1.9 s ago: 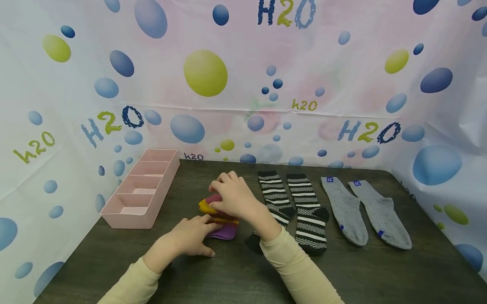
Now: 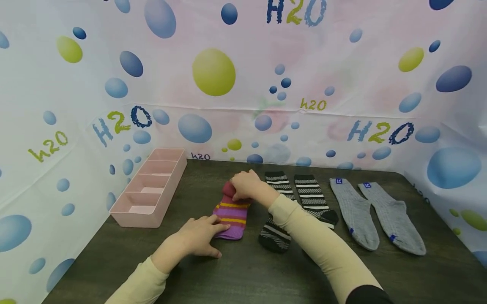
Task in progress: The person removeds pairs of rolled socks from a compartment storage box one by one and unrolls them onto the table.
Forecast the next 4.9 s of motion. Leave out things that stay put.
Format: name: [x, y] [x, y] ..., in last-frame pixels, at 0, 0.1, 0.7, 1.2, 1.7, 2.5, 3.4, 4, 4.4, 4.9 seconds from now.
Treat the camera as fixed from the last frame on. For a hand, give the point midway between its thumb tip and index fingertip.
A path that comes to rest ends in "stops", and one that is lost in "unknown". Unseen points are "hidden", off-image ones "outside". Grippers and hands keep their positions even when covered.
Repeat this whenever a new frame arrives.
maroon sock with purple cuff: [232, 209] [232, 208] [234, 204] [236, 201] [235, 201] [228, 210] [227, 210] [227, 210] [221, 207] [220, 195]
maroon sock with purple cuff: hidden hidden hidden hidden hidden [236, 211] [236, 211] [235, 211] [230, 209] [225, 201]
left hand: [225, 243] [225, 242] [225, 241] [226, 241] [225, 244] [217, 260] [215, 263] [215, 261] [206, 256] [204, 230]
right hand: [232, 193] [232, 191] [240, 183] [247, 177] [247, 177] [236, 176] [228, 183] [231, 184] [233, 183] [236, 181]

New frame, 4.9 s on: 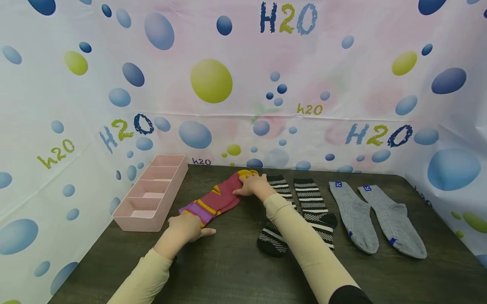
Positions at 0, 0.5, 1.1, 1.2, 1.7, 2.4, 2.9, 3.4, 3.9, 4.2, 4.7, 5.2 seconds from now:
maroon sock with purple cuff: [219, 198] [219, 193] [223, 194] [223, 195] [227, 201] [236, 206] [240, 210] stops
maroon sock with purple cuff: [224, 204] [221, 201] [220, 202] [219, 203] [221, 207] [235, 208] [244, 209] [245, 210] [243, 211] stops
left hand: [203, 232] [200, 197] [204, 187] [204, 186] [211, 182] [230, 181] [243, 183] [240, 183] [236, 184] [236, 181] [235, 177] [237, 185]
right hand: [236, 184] [239, 191] [243, 218] [241, 222] [232, 244] [225, 267] [221, 276] [223, 274] [223, 272] [224, 272] stops

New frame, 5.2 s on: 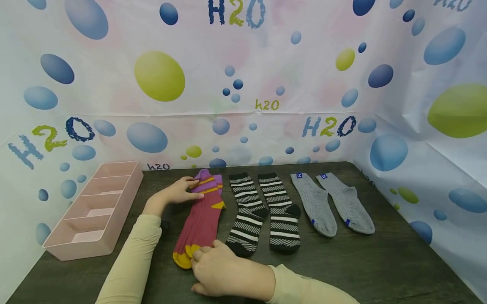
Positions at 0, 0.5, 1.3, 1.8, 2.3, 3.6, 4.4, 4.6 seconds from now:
maroon sock with purple cuff: [204, 215] [204, 214] [195, 208] [184, 206] [166, 212] [159, 221] [158, 231] [158, 231]
left hand: [200, 188] [198, 183] [188, 173] [177, 169] [164, 175] [162, 197] [195, 198] [199, 200]
right hand: [193, 282] [192, 282] [187, 278] [177, 275] [154, 282] [146, 294] [178, 281] [184, 280]

